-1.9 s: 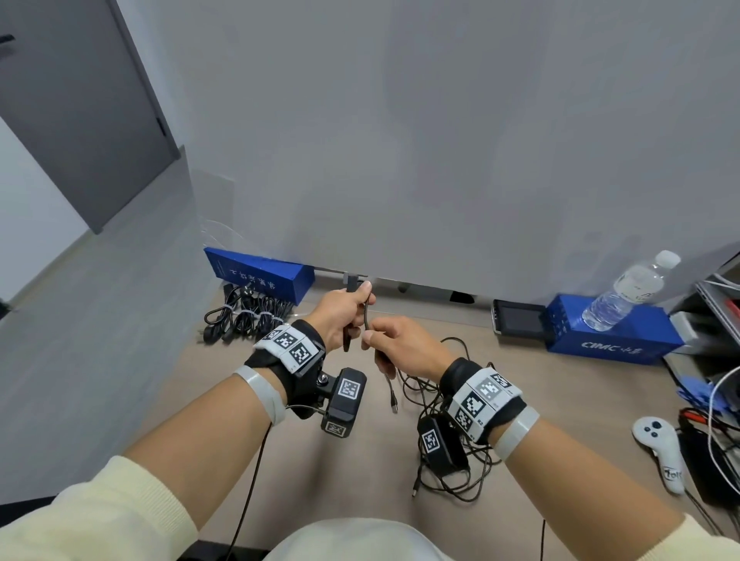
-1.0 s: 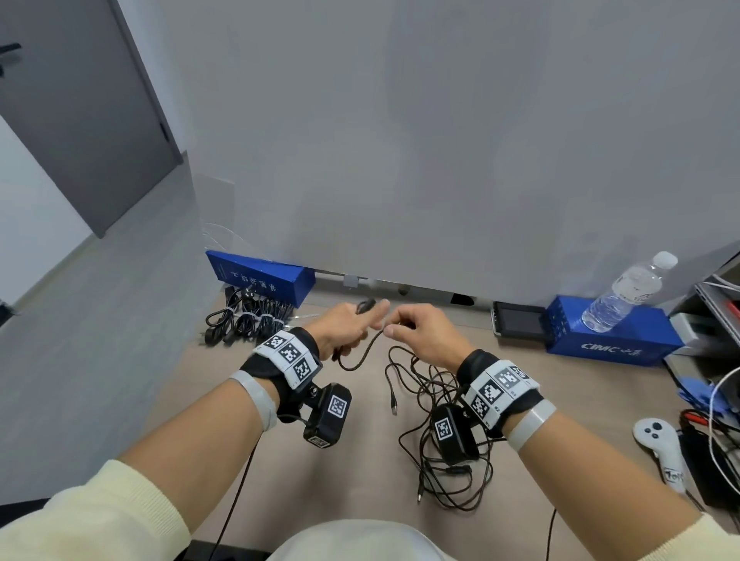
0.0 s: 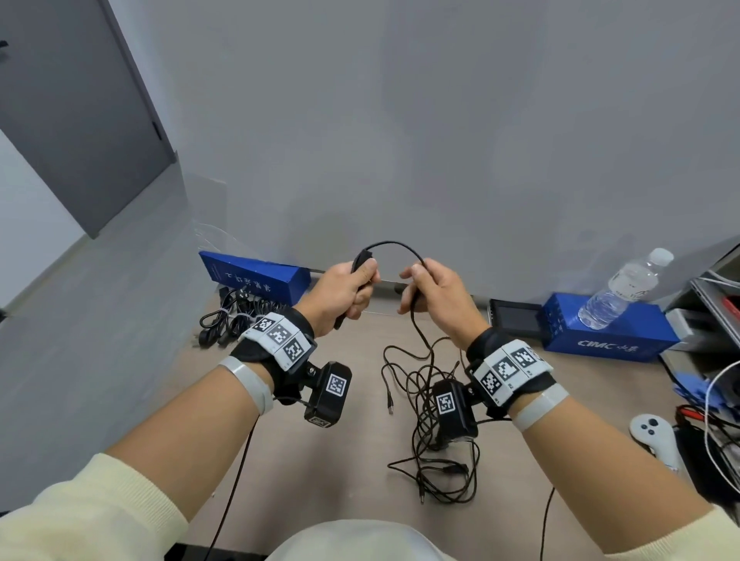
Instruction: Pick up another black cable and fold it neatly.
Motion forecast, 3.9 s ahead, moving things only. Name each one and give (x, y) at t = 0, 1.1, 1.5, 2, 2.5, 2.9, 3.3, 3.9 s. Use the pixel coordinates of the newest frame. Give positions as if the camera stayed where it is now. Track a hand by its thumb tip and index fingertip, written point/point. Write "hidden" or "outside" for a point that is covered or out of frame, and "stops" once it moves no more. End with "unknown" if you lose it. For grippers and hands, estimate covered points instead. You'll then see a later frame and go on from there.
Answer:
black power cable: (382, 245) (362, 341) (339, 287) (367, 331) (365, 299) (366, 281) (363, 279) (303, 271)
left hand: (373, 259)/(378, 279) (342, 253)/(343, 274) (364, 272)/(362, 287) (395, 349)/(372, 363) (382, 297)/(380, 319) (383, 263)/(397, 280) (383, 269)/(387, 292) (322, 250)/(325, 277)
right hand: (415, 269)/(404, 280) (428, 322)/(420, 336) (386, 365)/(382, 363) (397, 312)/(400, 320) (423, 307)/(420, 325) (411, 296)/(397, 307) (380, 313)/(379, 344) (378, 336)/(369, 341)

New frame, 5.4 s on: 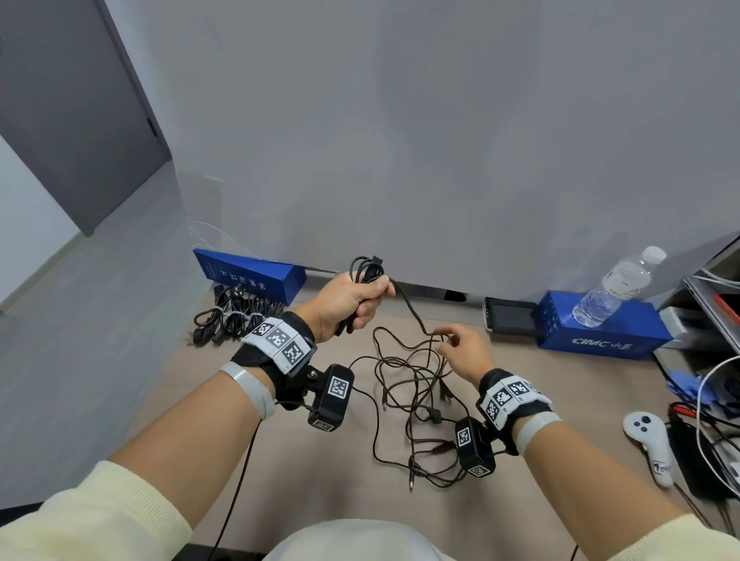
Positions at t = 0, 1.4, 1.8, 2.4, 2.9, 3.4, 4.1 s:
black power cable: (364, 278) (351, 272) (323, 226) (342, 260) (287, 260) (355, 331) (336, 283)
left hand: (384, 275)/(393, 293) (373, 261)/(379, 284) (334, 197)/(345, 228) (352, 231)/(359, 254) (305, 239)/(316, 261) (376, 296)/(367, 344) (349, 256)/(358, 281)
right hand: (437, 345)/(433, 332) (379, 325)/(380, 343) (406, 354)/(403, 362) (390, 358)/(374, 332) (351, 360)/(348, 361) (370, 329)/(371, 344) (413, 326)/(409, 339)

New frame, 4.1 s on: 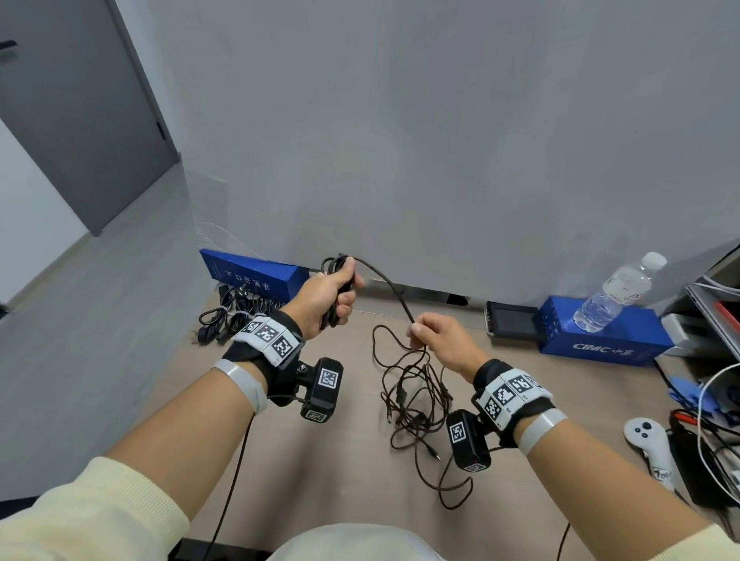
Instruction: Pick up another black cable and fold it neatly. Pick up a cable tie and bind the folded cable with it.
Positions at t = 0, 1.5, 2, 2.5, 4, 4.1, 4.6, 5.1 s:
black power cable: (339, 283) (343, 303) (367, 325) (369, 313) (343, 323) (338, 330) (316, 379) (253, 425)
black power cable: (414, 399) (414, 399) (414, 399) (414, 399) (404, 402) (403, 401) (392, 373) (392, 373)
left hand: (352, 257)/(361, 281) (370, 280)/(367, 299) (393, 346)/(381, 350) (396, 320)/(395, 326) (364, 307)/(364, 320) (361, 316)/(355, 328) (343, 398)/(340, 393) (274, 431)/(267, 431)
right hand: (414, 327)/(410, 340) (398, 362)/(403, 369) (386, 336)/(390, 340) (393, 348)/(396, 345) (406, 377)/(406, 379) (417, 372)/(415, 377) (320, 350)/(323, 355) (247, 395)/(255, 403)

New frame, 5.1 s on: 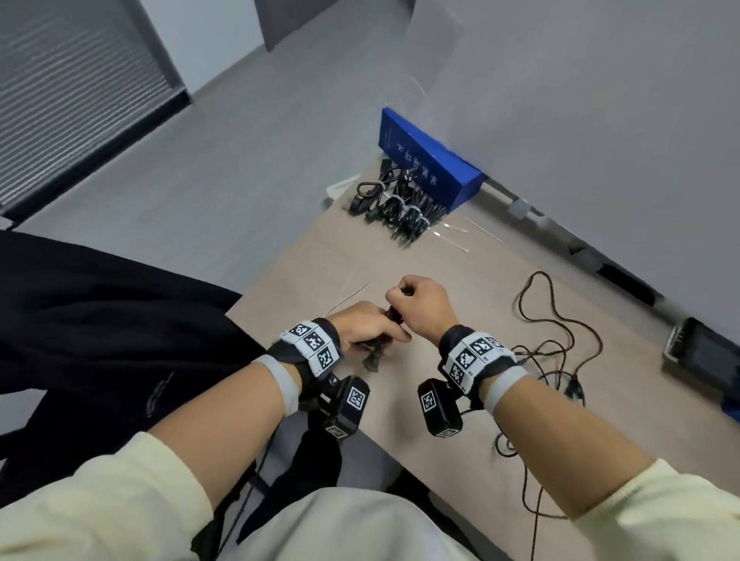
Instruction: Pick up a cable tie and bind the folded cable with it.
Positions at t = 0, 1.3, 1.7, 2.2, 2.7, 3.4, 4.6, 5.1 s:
black power cable: (387, 326) (286, 288) (284, 289) (292, 284) (445, 268) (533, 289) (500, 307) (493, 316)
white cable tie: hidden (336, 313) (332, 312) (356, 303) (485, 283) (543, 316) (515, 300) (521, 303)
left hand: (407, 344)/(398, 339) (307, 295)/(299, 296) (307, 296)/(300, 298) (314, 292)/(309, 294) (461, 289)/(455, 288) (542, 315)/(549, 311) (500, 326)/(508, 332) (499, 337)/(516, 338)
right hand: (392, 294)/(396, 306) (361, 303)/(357, 301) (354, 314)/(352, 312) (377, 308)/(374, 308) (502, 296)/(492, 306) (549, 327)/(542, 335) (521, 317)/(511, 287) (524, 306)/(522, 302)

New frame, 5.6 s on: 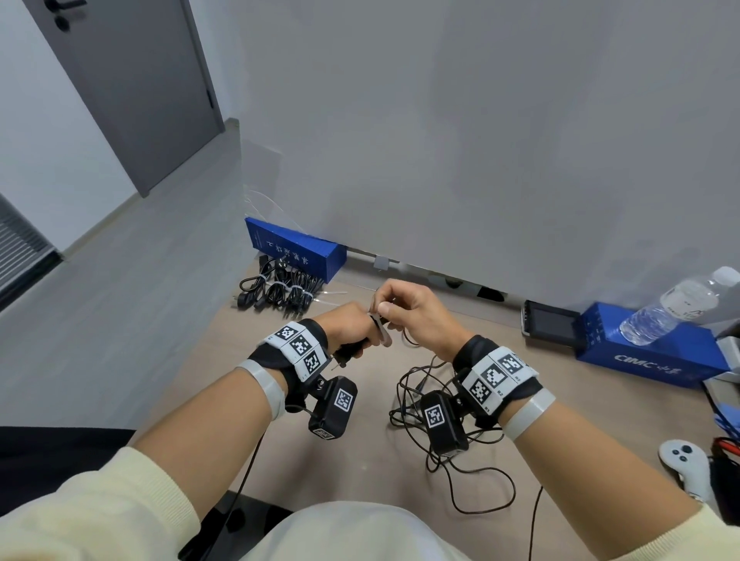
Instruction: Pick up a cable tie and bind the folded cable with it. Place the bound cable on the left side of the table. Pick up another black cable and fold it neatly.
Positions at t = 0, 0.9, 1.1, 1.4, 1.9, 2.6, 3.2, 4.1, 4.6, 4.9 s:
black power cable: (361, 338) (349, 302) (346, 300) (325, 302) (265, 304) (249, 304) (231, 313) (233, 328) stops
white cable tie: (380, 325) (370, 313) (363, 312) (338, 309) (277, 308) (263, 317) (252, 330) (244, 333) stops
black power cable: (419, 405) (419, 405) (419, 405) (419, 405) (419, 405) (419, 405) (419, 405) (419, 405) (438, 382) (456, 361)
left hand: (374, 343)/(383, 347) (368, 314)/(357, 317) (364, 309)/(357, 318) (347, 311)/(331, 308) (285, 308)/(277, 306) (262, 321)/(256, 313) (240, 329)/(238, 331) (293, 326)/(291, 320) (425, 379)/(423, 384) (450, 322)/(459, 329)
right hand: (381, 306)/(380, 310) (377, 309)/(386, 317) (364, 311)/(370, 327) (340, 307)/(351, 323) (282, 310)/(294, 324) (266, 320)/(274, 330) (293, 325)/(290, 327) (371, 330)/(361, 337) (447, 392)/(438, 380) (463, 371)/(474, 347)

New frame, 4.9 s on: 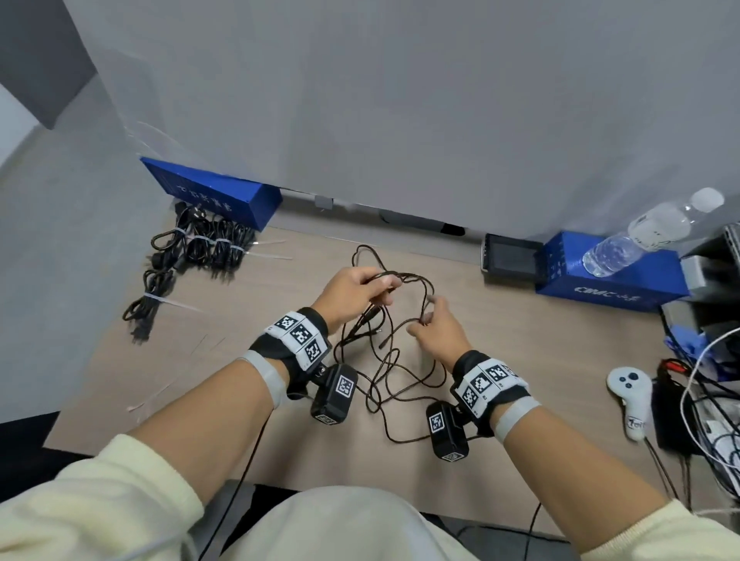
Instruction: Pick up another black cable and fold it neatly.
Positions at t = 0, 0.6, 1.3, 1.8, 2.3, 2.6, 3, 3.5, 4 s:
black power cable: (387, 330) (400, 307) (401, 339) (398, 346) (360, 325) (362, 339) (404, 374) (367, 333) (349, 316)
left hand: (387, 278)/(398, 284) (380, 218)/(400, 219) (393, 262)/(395, 268) (434, 237)/(440, 254) (324, 144)/(348, 170) (351, 265)/(356, 262) (436, 258)/(429, 261) (353, 229)/(360, 241) (393, 285)/(404, 262)
right hand: (408, 326)/(422, 296) (432, 283)/(430, 295) (456, 280)/(448, 281) (428, 279)/(430, 245) (419, 295)/(420, 305) (436, 268)/(428, 285) (430, 268)/(421, 280) (454, 293)/(446, 303) (394, 239)/(393, 258)

